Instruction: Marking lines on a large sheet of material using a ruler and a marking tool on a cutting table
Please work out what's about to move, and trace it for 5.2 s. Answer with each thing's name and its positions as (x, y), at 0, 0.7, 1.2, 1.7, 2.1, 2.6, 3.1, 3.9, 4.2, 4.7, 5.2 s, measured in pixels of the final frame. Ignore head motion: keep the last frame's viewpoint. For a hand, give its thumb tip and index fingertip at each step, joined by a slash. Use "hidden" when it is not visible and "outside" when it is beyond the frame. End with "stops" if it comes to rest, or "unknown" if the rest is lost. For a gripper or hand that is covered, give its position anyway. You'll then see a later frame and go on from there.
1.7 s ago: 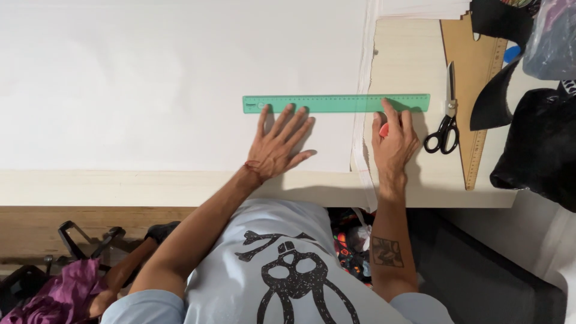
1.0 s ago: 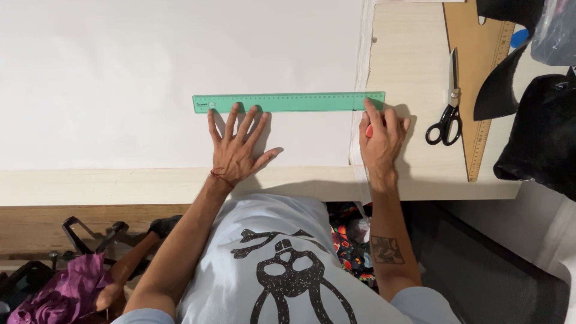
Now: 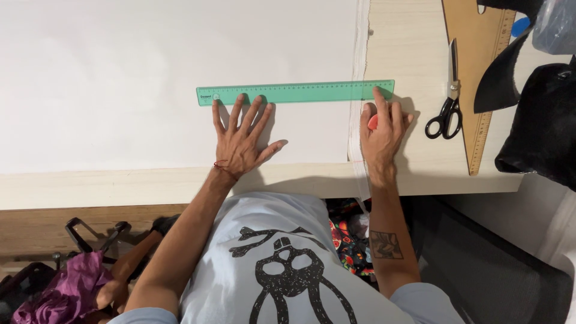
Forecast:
green plastic ruler: (296, 93) (296, 93) (294, 96) (289, 98) (286, 99) (290, 99) (293, 99) (290, 99) (289, 101) (286, 100) (283, 98)
red tailor's chalk: (373, 122) (373, 123) (416, 103) (339, 76) (305, 72) (397, 79) (393, 78) (299, 81) (296, 79) (283, 85) (283, 83)
right hand: (367, 104)/(373, 90) (368, 105)/(374, 91) (416, 101)/(412, 100) (338, 76)/(342, 68) (304, 75)/(304, 60) (395, 75)/(405, 74) (393, 76)/(401, 73) (294, 82)/(301, 72) (293, 80)/(297, 68) (278, 87)/(283, 78) (280, 83)/(282, 74)

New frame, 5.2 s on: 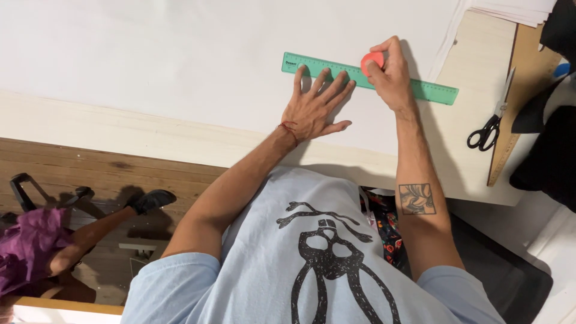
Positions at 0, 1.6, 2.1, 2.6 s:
right hand: (371, 64)/(374, 56) (348, 171)/(349, 162) stops

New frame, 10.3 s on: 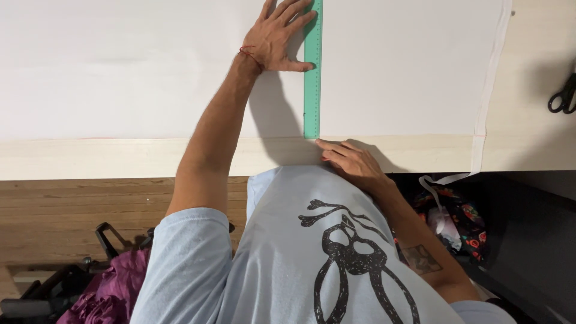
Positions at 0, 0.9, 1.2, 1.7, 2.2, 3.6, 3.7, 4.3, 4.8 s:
green plastic ruler: (313, 50) (312, 44) (308, 44) (306, 47) (305, 44) (306, 35) stops
red tailor's chalk: (324, 160) (327, 157) (347, 84) outside outside outside outside outside outside
left hand: (313, 69)/(314, 12) (314, 72)/(313, 14) (310, 73)/(311, 16) (309, 74)/(308, 20) (309, 74)/(308, 20) (309, 57)/(308, 4) stops
right hand: (330, 161)/(324, 160) (332, 162)/(322, 156) (343, 88)/(340, 87) outside outside outside outside outside outside

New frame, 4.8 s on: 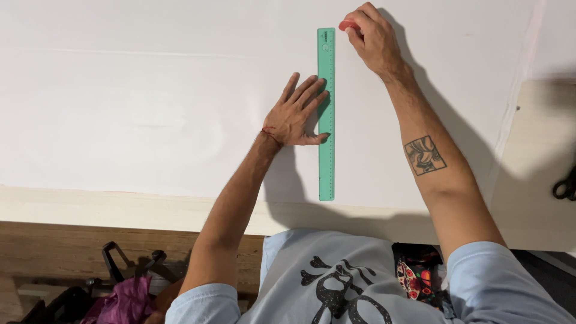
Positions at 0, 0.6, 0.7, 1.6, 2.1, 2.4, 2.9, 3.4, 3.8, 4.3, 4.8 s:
green plastic ruler: (326, 114) (327, 112) (326, 113) (324, 113) (238, 120) (217, 127) (220, 125) (218, 125) (212, 117) (211, 114) (211, 111)
red tailor's chalk: (349, 25) (347, 26) (348, 27) (392, 90) (276, 213) (241, 216) (238, 214) (250, 176) (240, 62) (231, 29) (228, 31)
left hand: (330, 136)/(327, 92) (331, 134)/(327, 91) (330, 135)/(327, 91) (328, 133)/(327, 87) (239, 140)/(237, 95) (216, 146)/(218, 94) (220, 139)/(217, 91) (218, 140)/(216, 91) (212, 145)/(214, 92) (213, 142)/(213, 92) (215, 137)/(211, 89)
right hand: (351, 27)/(345, 23) (346, 24)/(346, 26) (347, 23)/(347, 26) (386, 95)/(383, 96) (276, 217)/(267, 206) (244, 214)/(233, 207) (244, 211)/(238, 212) (248, 179)/(247, 179) (237, 63)/(237, 62) (229, 31)/(227, 31) (229, 33)/(224, 28)

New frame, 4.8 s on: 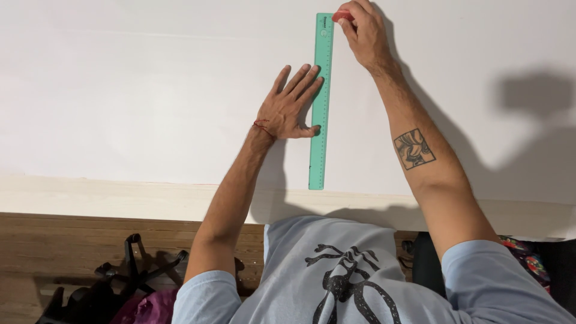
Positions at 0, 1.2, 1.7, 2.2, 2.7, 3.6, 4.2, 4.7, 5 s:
green plastic ruler: (320, 101) (322, 99) (322, 100) (313, 110) (311, 107) (305, 122) (218, 122) (200, 122) (201, 121)
red tailor's chalk: (343, 16) (346, 18) (347, 9) (343, 11) (342, 6) (356, 126) (247, 221) (225, 212) (225, 211)
left hand: (322, 127)/(322, 78) (323, 124)/(324, 73) (323, 125)/(324, 75) (318, 133)/(309, 83) (314, 133)/(307, 81) (308, 144)/(305, 96) (221, 148)/(218, 96) (200, 142)/(201, 87) (198, 137)/(203, 87)
right hand: (343, 18)/(339, 13) (345, 17)/(341, 12) (348, 11)/(342, 7) (343, 5)/(341, 9) (340, 6)/(342, 6) (354, 130)/(351, 130) (245, 224)/(241, 216) (226, 216)/(212, 201) (225, 213)/(216, 204)

